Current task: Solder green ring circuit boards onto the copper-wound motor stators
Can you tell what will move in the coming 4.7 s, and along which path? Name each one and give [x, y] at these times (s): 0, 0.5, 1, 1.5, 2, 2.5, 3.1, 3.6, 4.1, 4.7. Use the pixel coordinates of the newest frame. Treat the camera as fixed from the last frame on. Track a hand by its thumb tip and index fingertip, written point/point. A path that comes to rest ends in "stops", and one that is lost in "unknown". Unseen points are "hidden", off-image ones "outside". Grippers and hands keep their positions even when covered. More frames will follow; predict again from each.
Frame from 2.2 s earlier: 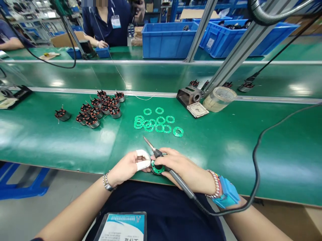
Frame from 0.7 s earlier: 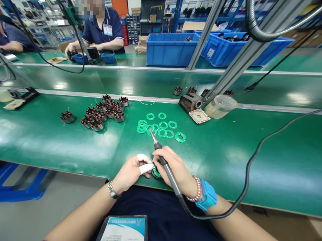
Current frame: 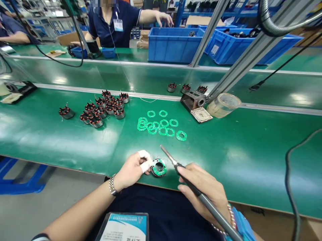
soldering iron: [195, 190] [199, 197] [198, 199] [199, 197] [173, 173] [171, 171] [171, 172] [175, 167] [176, 173] [178, 175]
left hand: [156, 162]/[152, 165] [155, 162]/[151, 165] [154, 162]/[151, 164] [154, 162]/[151, 164] [154, 162]/[151, 162] [150, 165]/[152, 161] [148, 165]/[150, 166] [151, 172]/[153, 161] [161, 169]/[157, 146] [161, 174]/[158, 153]
right hand: [182, 180]/[176, 173] [181, 183]/[171, 179] [180, 185]/[170, 180] [184, 185]/[175, 179] [158, 173]/[159, 159] [158, 174]/[159, 161] [159, 171]/[159, 160] [161, 170]/[163, 155] [164, 168]/[164, 159] [165, 170]/[164, 159]

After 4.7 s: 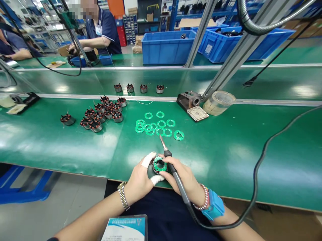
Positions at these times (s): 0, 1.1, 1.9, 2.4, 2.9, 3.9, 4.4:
left hand: [160, 174]/[156, 153] [156, 176]/[155, 152] [149, 168]/[154, 165] [153, 172]/[156, 163] [155, 173]/[152, 157] [149, 164]/[153, 164] [150, 174]/[157, 168]

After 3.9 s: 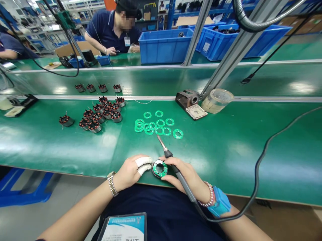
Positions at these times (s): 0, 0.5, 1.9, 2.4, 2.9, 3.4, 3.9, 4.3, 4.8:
soldering iron: [177, 171] [176, 173] hidden [188, 139] [182, 162] [190, 152] [180, 173] [176, 174] [175, 174]
stator with green ring board: [159, 169] [159, 168] [75, 138] stops
copper-wound motor stator: [66, 121] [66, 121] [65, 119] [93, 126] [142, 159] [142, 159] [145, 158] [145, 161] [150, 168]
green ring circuit board: [178, 134] [178, 134] hidden [178, 131] [169, 156] [178, 145] [169, 167] [165, 167] [165, 167]
green ring circuit board: [178, 135] [178, 135] hidden [178, 132] [170, 158] [169, 147] stops
left hand: [149, 163]/[153, 163] [150, 173]/[157, 167] [71, 117]/[68, 115] [102, 132]/[100, 131] [134, 169]/[131, 145] [137, 167]/[134, 146] [145, 165]/[144, 141] [150, 170]/[147, 152] [153, 178]/[154, 157]

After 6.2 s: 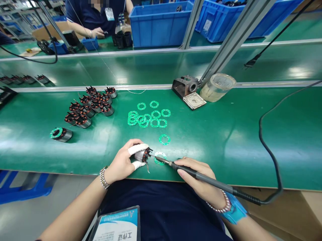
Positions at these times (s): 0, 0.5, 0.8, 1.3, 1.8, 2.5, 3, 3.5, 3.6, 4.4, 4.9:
soldering iron: [194, 173] [197, 174] [196, 173] [254, 110] [186, 163] [185, 160] [166, 159] [163, 159] [163, 159] [181, 163] [178, 172]
copper-wound motor stator: [142, 155] [143, 154] [143, 155] [143, 155] [141, 153] [151, 158] stops
green ring circuit board: [160, 159] [160, 159] [160, 159] [160, 159] [160, 159] [166, 155] [153, 159] [153, 159] [152, 158] [153, 156] [153, 156]
left hand: [143, 159]/[148, 147] [144, 159]/[148, 147] [143, 159]/[149, 148] [142, 159]/[148, 147] [144, 160]/[144, 144] [156, 167]/[153, 146] [154, 165]/[154, 148] [154, 164]/[155, 147] [154, 165]/[154, 147] [157, 171]/[152, 144] [156, 162]/[152, 149]
right hand: [179, 167]/[173, 166] [183, 167]/[177, 165] [182, 166]/[176, 164] [234, 101]/[233, 94] [180, 156]/[172, 152] [166, 160]/[168, 148] [149, 169]/[151, 150] [149, 168]/[148, 154] [148, 167]/[148, 153] [162, 163]/[164, 155] [168, 167]/[164, 162]

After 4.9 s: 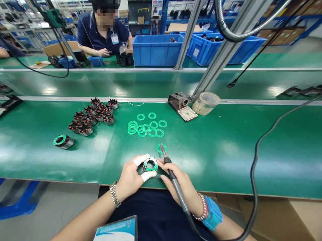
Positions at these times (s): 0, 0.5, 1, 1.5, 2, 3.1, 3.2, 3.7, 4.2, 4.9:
soldering iron: [174, 178] [164, 170] [167, 165] [167, 176] [186, 181] [168, 166] [167, 165] [168, 170] [159, 169] [184, 181]
left hand: [153, 170]/[150, 157] [143, 162]/[142, 160] [145, 159]/[146, 156] [146, 159]/[145, 161] [147, 158]/[145, 161] [148, 157]/[145, 160] [146, 158]/[145, 159] [148, 170]/[147, 171] [147, 161]/[144, 165] [147, 160]/[143, 164]
right hand: [164, 174]/[161, 169] [152, 175]/[153, 159] [157, 167]/[153, 155] [157, 170]/[152, 166] [172, 172]/[164, 168] [157, 164]/[152, 158] [155, 165]/[150, 157] [155, 168]/[152, 158] [150, 165]/[144, 160] [170, 174]/[162, 170]

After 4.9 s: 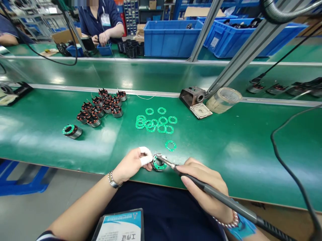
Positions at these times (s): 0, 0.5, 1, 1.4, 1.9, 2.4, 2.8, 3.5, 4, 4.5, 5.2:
soldering iron: [201, 185] [201, 186] [182, 168] [177, 170] [175, 168] [171, 171] [198, 188] [204, 195] [206, 192] [182, 171] [174, 168]
left hand: [156, 157]/[152, 160] [156, 157]/[152, 159] [157, 156]/[152, 159] [154, 159]/[152, 157] [159, 157]/[155, 160] [158, 156]/[153, 160] [157, 159]/[154, 160] [158, 158]/[153, 160] [158, 157]/[153, 159] [157, 159]/[153, 156] [150, 161]/[151, 158]
right hand: [184, 175]/[175, 170] [182, 175]/[173, 172] [169, 169]/[164, 162] [164, 167]/[163, 156] [161, 168]/[162, 156] [163, 164]/[155, 159] [181, 172]/[175, 168] [183, 180]/[173, 176] [188, 179]/[179, 173] [164, 172]/[169, 157] [161, 168]/[162, 156]

